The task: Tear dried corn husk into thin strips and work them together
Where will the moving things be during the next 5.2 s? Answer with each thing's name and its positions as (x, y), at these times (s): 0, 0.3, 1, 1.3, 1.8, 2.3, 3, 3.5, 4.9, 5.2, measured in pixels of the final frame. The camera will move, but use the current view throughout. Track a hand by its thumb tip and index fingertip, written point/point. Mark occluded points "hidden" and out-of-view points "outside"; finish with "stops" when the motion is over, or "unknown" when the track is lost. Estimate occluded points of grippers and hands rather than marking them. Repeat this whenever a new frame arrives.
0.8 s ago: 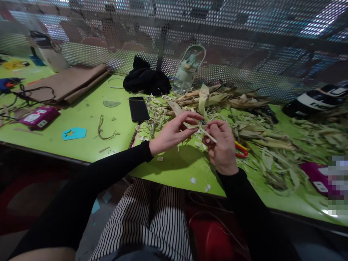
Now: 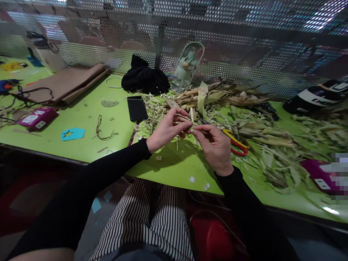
thin pale corn husk strip: (191, 126) (194, 123) (192, 125) (194, 128) (196, 130) (198, 127) (200, 126) (198, 127) (183, 117) (177, 113)
left hand: (193, 122)/(187, 117) (193, 122)/(190, 122) (190, 125)/(190, 123) (190, 132)/(189, 121) (195, 129)/(192, 127) (201, 133)/(193, 123) (199, 134)/(195, 125) (201, 127)/(190, 128) (182, 116)/(176, 118) (177, 114)/(172, 116)
right hand: (193, 131)/(192, 130) (193, 131)/(191, 132) (191, 133)/(189, 133) (195, 131)/(195, 132) (192, 131)/(193, 132) (200, 132)/(197, 133) (200, 132)/(198, 134) (198, 131)/(196, 133) (233, 123)/(230, 127) (269, 127)/(268, 132)

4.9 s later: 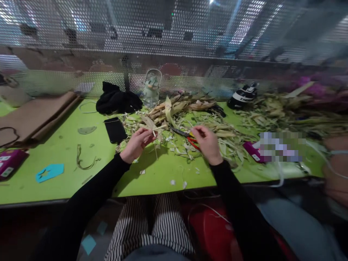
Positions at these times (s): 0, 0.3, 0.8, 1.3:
thin pale corn husk strip: (154, 131) (148, 129) (138, 141) (127, 116)
left hand: (153, 130)/(149, 133) (149, 129)/(145, 132) (139, 141)/(136, 140) (125, 118)/(126, 119)
right hand: (191, 128)/(190, 131) (215, 125)/(216, 129) (185, 142)/(185, 143) (156, 129)/(159, 125)

